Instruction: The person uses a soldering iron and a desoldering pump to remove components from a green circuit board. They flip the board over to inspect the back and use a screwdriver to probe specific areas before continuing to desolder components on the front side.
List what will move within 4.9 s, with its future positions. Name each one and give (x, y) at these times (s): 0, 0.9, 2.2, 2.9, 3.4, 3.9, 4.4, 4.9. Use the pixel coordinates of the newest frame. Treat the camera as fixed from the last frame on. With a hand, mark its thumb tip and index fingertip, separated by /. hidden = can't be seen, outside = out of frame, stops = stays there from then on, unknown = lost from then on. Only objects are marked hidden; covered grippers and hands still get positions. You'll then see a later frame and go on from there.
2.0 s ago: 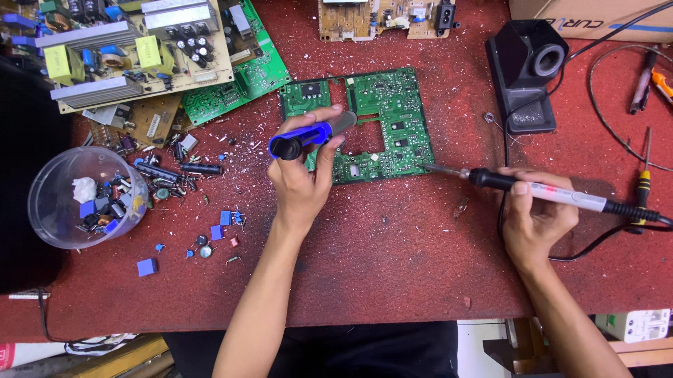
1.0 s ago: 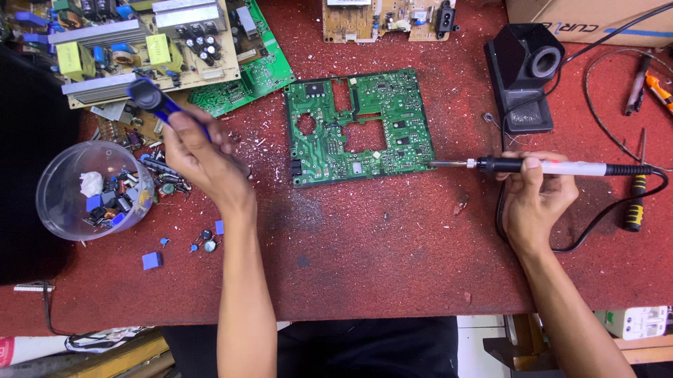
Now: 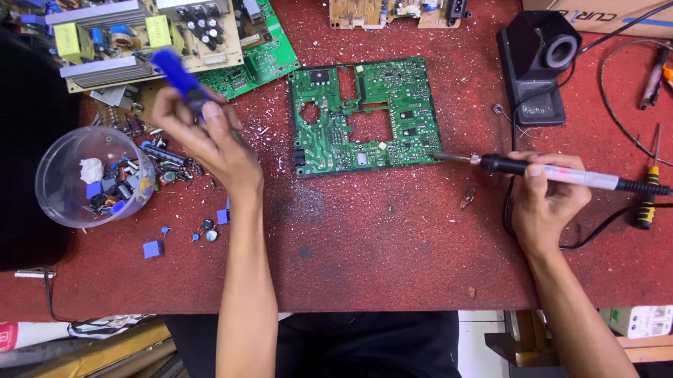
blue and silver desoldering pump: (196, 97) (350, 120) (360, 124) (363, 125) (373, 130) (378, 133) (382, 134) (387, 136)
soldering iron: (545, 171) (550, 163) (538, 187) (532, 192) (527, 197) (537, 184) stops
left hand: (205, 104)/(185, 92) (364, 129)/(345, 101) (372, 135)/(353, 107) (375, 136)/(357, 108) (386, 146)/(370, 113) (391, 148)/(374, 114) (393, 149)/(378, 116) (399, 151)/(384, 117)
right hand: (535, 164)/(537, 162) (542, 157)/(542, 156) (525, 180)/(530, 177) (521, 184)/(527, 183) (513, 188)/(521, 186) (528, 177)/(532, 175) stops

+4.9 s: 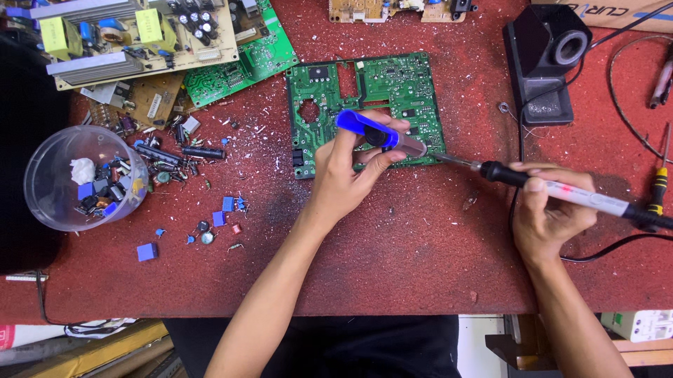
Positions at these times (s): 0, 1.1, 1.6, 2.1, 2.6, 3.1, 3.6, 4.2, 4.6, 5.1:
green circuit board with cutouts: (365, 113) (365, 113) (365, 113) (370, 109) (376, 100) (384, 94) (391, 91) (389, 80) (390, 82) (378, 87)
blue and silver desoldering pump: (389, 138) (275, 86) (248, 120) stops
soldering iron: (546, 187) (630, 174) (631, 69) (609, 79) stops
yellow and black screwdriver: (663, 172) (663, 172) (663, 172) (663, 172) (669, 193) (636, 204) (525, 149) (540, 119) (535, 104) (515, 150)
left hand: (401, 155)/(386, 119) (289, 85)/(260, 60) (349, 169)/(333, 122) (356, 163)/(353, 146) (354, 129)/(352, 119) (352, 112)/(355, 103) (350, 117)/(357, 114) (376, 116)/(382, 105) (377, 114)/(380, 105) (347, 117)/(348, 105)
right hand: (537, 180)/(541, 179) (631, 165)/(628, 162) (622, 60)/(628, 55) outside outside (628, 236)/(656, 212) (543, 176)/(543, 150) (567, 146)/(556, 122) (557, 125)/(558, 96) (536, 177)/(532, 151)

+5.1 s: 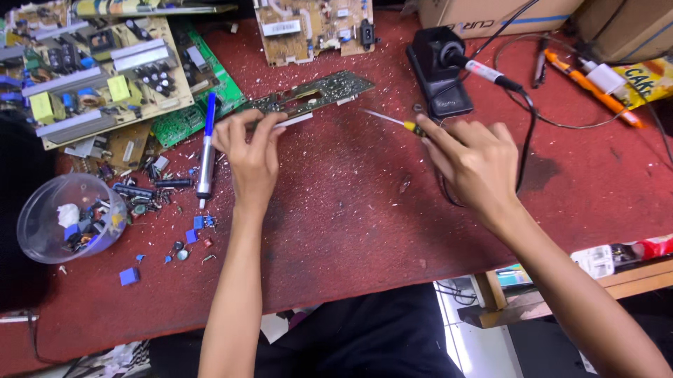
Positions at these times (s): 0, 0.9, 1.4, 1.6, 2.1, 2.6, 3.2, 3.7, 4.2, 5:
green circuit board with cutouts: (300, 99) (299, 96) (300, 96) (300, 96) (308, 94) (306, 96) (305, 102) (295, 85) stops
yellow and black screwdriver: (411, 126) (406, 118) (413, 110) (416, 111) (400, 114) (408, 102) (406, 128) (402, 106) (403, 102) (418, 70)
left hand: (280, 125)/(280, 116) (272, 120)/(275, 111) (271, 117)/(277, 105) (272, 117)/(276, 105) (287, 116)/(290, 106) (285, 117)/(289, 106) (298, 119)/(291, 111) (278, 93)/(273, 83) stops
right hand: (426, 141)/(418, 122) (419, 124)/(413, 111) (439, 114)/(425, 102) (442, 117)/(428, 102) (423, 118)/(411, 110) (424, 115)/(421, 93) (418, 157)/(405, 122) (414, 128)/(404, 98) (416, 121)/(406, 94) (429, 77)/(420, 65)

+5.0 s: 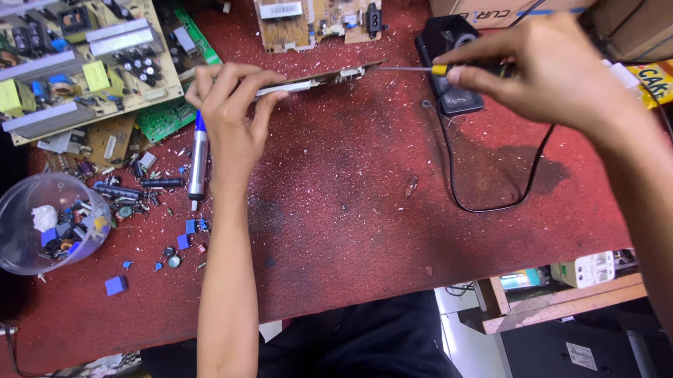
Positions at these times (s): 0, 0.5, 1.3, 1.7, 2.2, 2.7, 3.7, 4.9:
green circuit board with cutouts: (303, 81) (300, 84) (301, 89) (296, 88) (299, 94) stops
yellow and black screwdriver: (440, 70) (435, 94) (442, 66) (436, 82) (412, 103) (431, 102) (436, 89) (439, 122)
left hand: (289, 91)/(283, 77) (283, 92)/(279, 81) (288, 96)/(283, 85) (280, 96)/(277, 85) (281, 102)/(280, 92) stops
right hand: (451, 79)/(441, 64) (449, 111)/(438, 85) (459, 71)/(442, 58) (455, 97)/(434, 74) (429, 115)/(409, 98) (461, 123)/(438, 94) (462, 94)/(436, 86) (464, 134)/(441, 115)

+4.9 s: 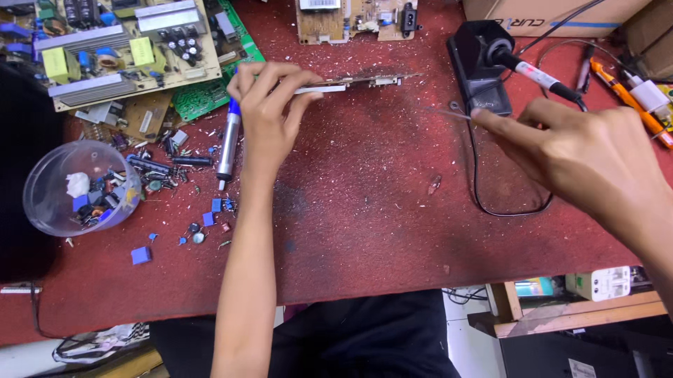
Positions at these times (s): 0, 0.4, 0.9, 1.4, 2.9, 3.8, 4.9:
yellow and black screwdriver: (475, 119) (467, 99) (470, 83) (463, 99) (452, 103) (451, 70) (481, 74)
right hand: (500, 133)/(478, 112) (495, 119)/(475, 95) (493, 94)/(473, 73) (485, 108)/(456, 95) (480, 126)/(458, 96) (469, 71)/(494, 60) (500, 90)/(485, 71)

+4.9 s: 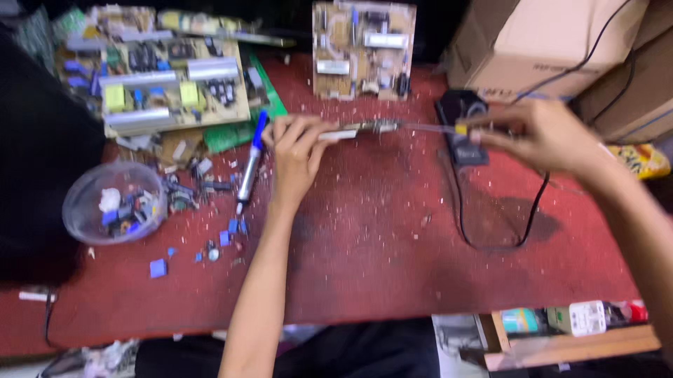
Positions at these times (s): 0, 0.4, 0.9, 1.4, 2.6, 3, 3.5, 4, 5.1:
yellow and black screwdriver: (461, 129) (464, 142) (456, 137) (458, 147) (456, 146) (450, 145) (447, 143) (450, 147) (453, 147)
right hand: (474, 141)/(463, 127) (475, 156)/(464, 137) (475, 148)/(457, 131) (469, 154)/(456, 144) (470, 157)/(457, 138) (469, 162)/(453, 138) (460, 152)/(449, 139) (462, 154)/(450, 143) (469, 163)/(453, 143)

